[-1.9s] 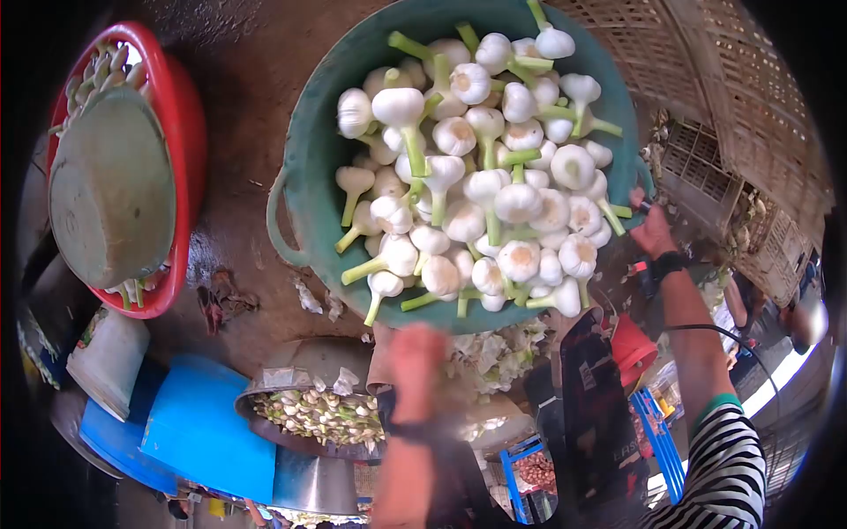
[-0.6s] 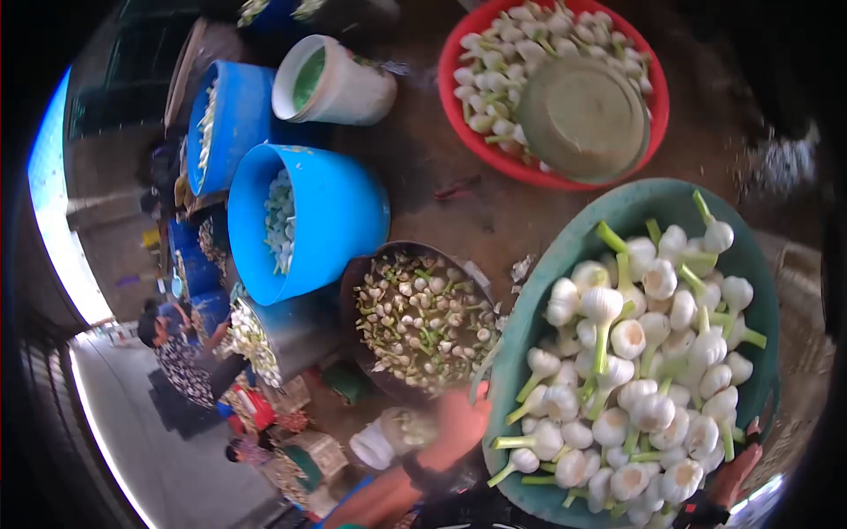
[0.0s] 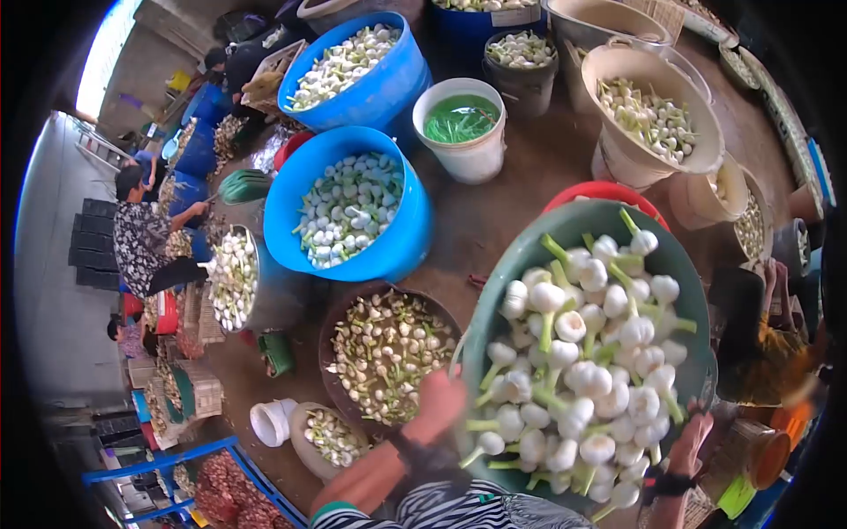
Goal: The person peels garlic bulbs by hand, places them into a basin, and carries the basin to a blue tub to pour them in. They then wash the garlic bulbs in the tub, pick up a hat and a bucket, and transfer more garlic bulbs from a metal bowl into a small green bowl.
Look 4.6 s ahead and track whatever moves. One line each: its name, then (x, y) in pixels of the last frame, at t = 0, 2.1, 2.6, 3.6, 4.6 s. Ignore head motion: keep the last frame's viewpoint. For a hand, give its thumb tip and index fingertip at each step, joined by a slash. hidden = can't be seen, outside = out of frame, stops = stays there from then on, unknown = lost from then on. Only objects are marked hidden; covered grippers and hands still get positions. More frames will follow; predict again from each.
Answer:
green plastic basin with handles: (589, 357) (359, 163) (354, 174) (325, 158) (342, 350)
batch of peeled garlic bulbs: (582, 364) (273, 160) (255, 201) (249, 244) (249, 244)
left hand: (458, 382)/(455, 382) (302, 248)/(303, 232) (322, 266)/(326, 258) (327, 281)/(320, 286) (336, 348)/(339, 361)
right hand: (694, 415)/(692, 411) (307, 73)/(304, 76) (269, 108)/(273, 109) (204, 99)/(216, 111) (340, 204)/(329, 196)

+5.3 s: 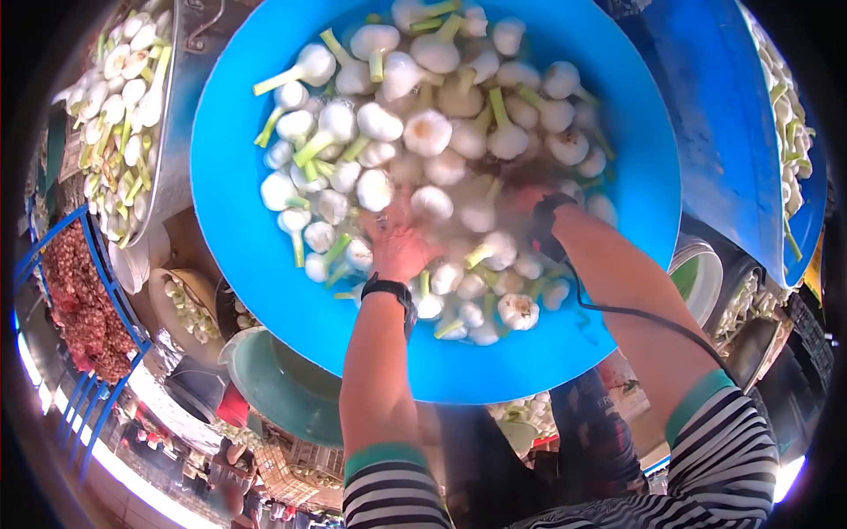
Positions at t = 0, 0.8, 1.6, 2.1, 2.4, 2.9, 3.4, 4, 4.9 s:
batch of peeled garlic bulbs: (430, 172) (399, 193) (380, 193) (418, 201) (424, 179) (426, 175) (399, 189) (430, 181) (435, 175)
left hand: (443, 246)/(430, 215) (440, 215)/(396, 187) (375, 231)/(334, 204) (418, 256)/(374, 220) (482, 243)/(454, 213) (503, 308)/(494, 276) (364, 204)/(318, 176) (464, 249)/(422, 204) (379, 444)/(370, 424)
right hand: (505, 223)/(487, 201) (467, 190)/(431, 147) (475, 141)/(456, 90) (495, 163)/(496, 103) (537, 204)/(542, 171) (508, 274)/(503, 253) (430, 186)/(404, 132) (505, 118)/(494, 79) (482, 429)/(487, 406)

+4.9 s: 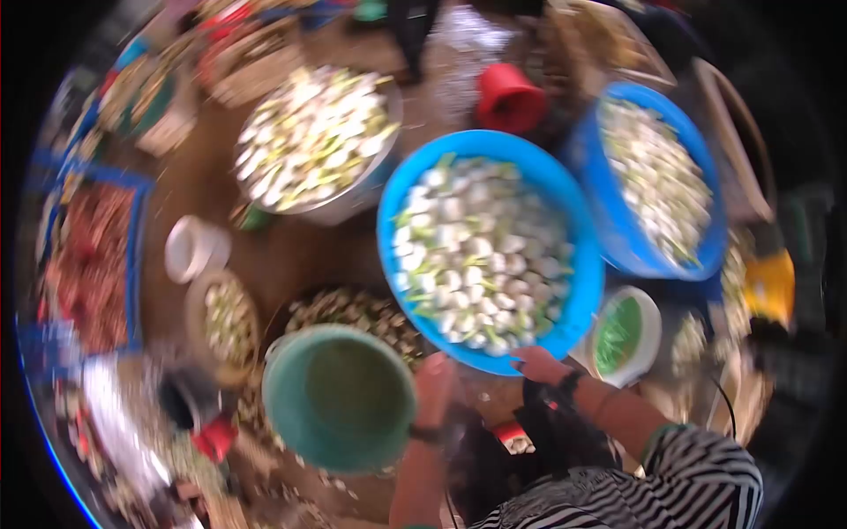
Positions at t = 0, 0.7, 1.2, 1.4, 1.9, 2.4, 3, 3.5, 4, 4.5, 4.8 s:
left hand: (450, 364)/(443, 355) (576, 303)/(569, 300) (658, 204)/(653, 173) (654, 206)/(649, 175) (651, 207)/(644, 177) (675, 227)/(668, 224) (448, 493)/(449, 488) outside outside outside outside/(532, 527)
right hand: (511, 365)/(511, 355) (661, 290)/(657, 280) (670, 213)/(675, 195) (665, 212)/(670, 197) (664, 213)/(667, 197) (657, 219)/(657, 200) (644, 297)/(633, 293) (569, 415)/(571, 415) (491, 418)/(490, 416) (412, 473)/(417, 471) (383, 473)/(386, 476)

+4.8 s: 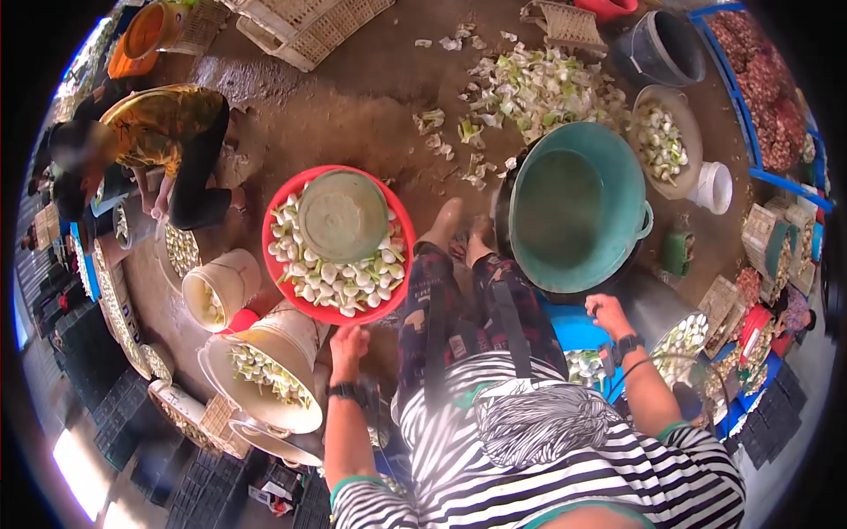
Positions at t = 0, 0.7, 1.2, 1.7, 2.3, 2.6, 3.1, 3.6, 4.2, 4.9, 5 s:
beige plastic basin with gray rags: hidden (277, 443) (277, 443) (277, 443) (277, 443) (277, 443) (277, 443) (277, 443) (275, 444) (271, 464) (266, 476)
large stainless steel bowl: hidden hidden hidden (307, 437) (307, 437) (307, 437) (307, 437) (307, 433) (312, 433) (292, 418) (292, 423)
left hand: (359, 330)/(361, 324) (361, 332)/(362, 327) (373, 367)/(375, 362) (362, 394)/(365, 386) (378, 435)/(381, 430) (326, 430)/(328, 425) (325, 466)/(325, 462) (312, 463)/(320, 455) (313, 454)/(314, 449) stops
right hand: (593, 310)/(592, 312) (586, 292)/(583, 294) (571, 241)/(563, 240) (509, 239)/(507, 242) (504, 247)/(501, 254) (468, 314)/(471, 319) (301, 366)/(300, 359) (249, 449)/(249, 444) (252, 429)/(254, 424) (252, 457)/(253, 453) (247, 471)/(246, 467)

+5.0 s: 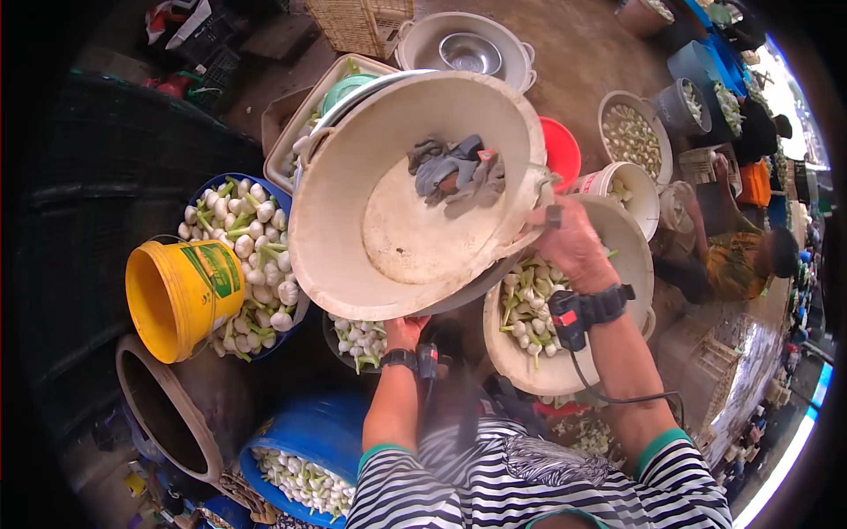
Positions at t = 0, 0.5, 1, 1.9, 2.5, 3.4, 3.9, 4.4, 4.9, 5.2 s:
beige plastic basin with gray rags: (417, 196) (585, 189) (723, 216) (516, 209) (516, 209) (516, 209) (516, 209) hidden hidden hidden
large stainless steel bowl: (479, 284) (363, 214) (366, 150) (423, 65) (629, 241) (619, 486) (605, 507) (627, 459) (640, 407) (632, 392)
left hand: (394, 297)/(401, 290) (370, 289)/(367, 290) (276, 282)/(274, 281) (281, 238)/(282, 228) (465, 315)/(460, 299) (622, 488)/(619, 482) (615, 487)/(616, 483) (635, 448)/(637, 444) (649, 399)/(649, 398) (647, 391)/(644, 389)
right hand: (532, 219)/(522, 203) (777, 320)/(772, 286) (809, 347)/(812, 324) (536, 240)/(525, 241) (698, 354)/(704, 333) outside outside (607, 500)/(611, 498) (638, 444)/(638, 441) (602, 405)/(606, 402)

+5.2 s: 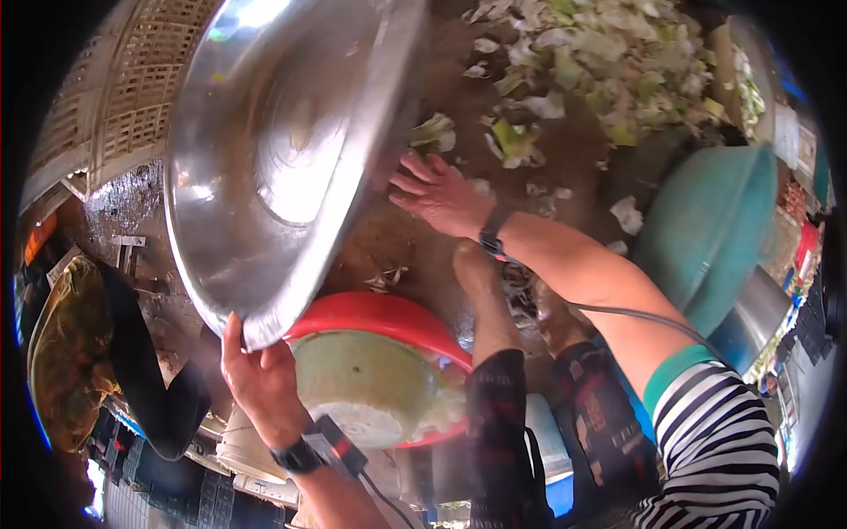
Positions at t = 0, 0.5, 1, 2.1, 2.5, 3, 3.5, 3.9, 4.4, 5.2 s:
large stainless steel bowl: (291, 159) (335, 184) (349, 178) (341, 152) (303, 132) (303, 132) (303, 132) (303, 132) (303, 132) hidden
left hand: (230, 318)/(241, 304) (249, 314)/(256, 299) (278, 307)/(283, 292) (348, 293)/(360, 296) (384, 303)/(407, 297) (383, 477)/(404, 469) unknown
right hand: (416, 209)/(398, 194) (494, 158)/(487, 148) (433, 245)/(427, 241) (526, 204)/(525, 193) (621, 151)/(615, 135) (785, 363)/(782, 366) unknown

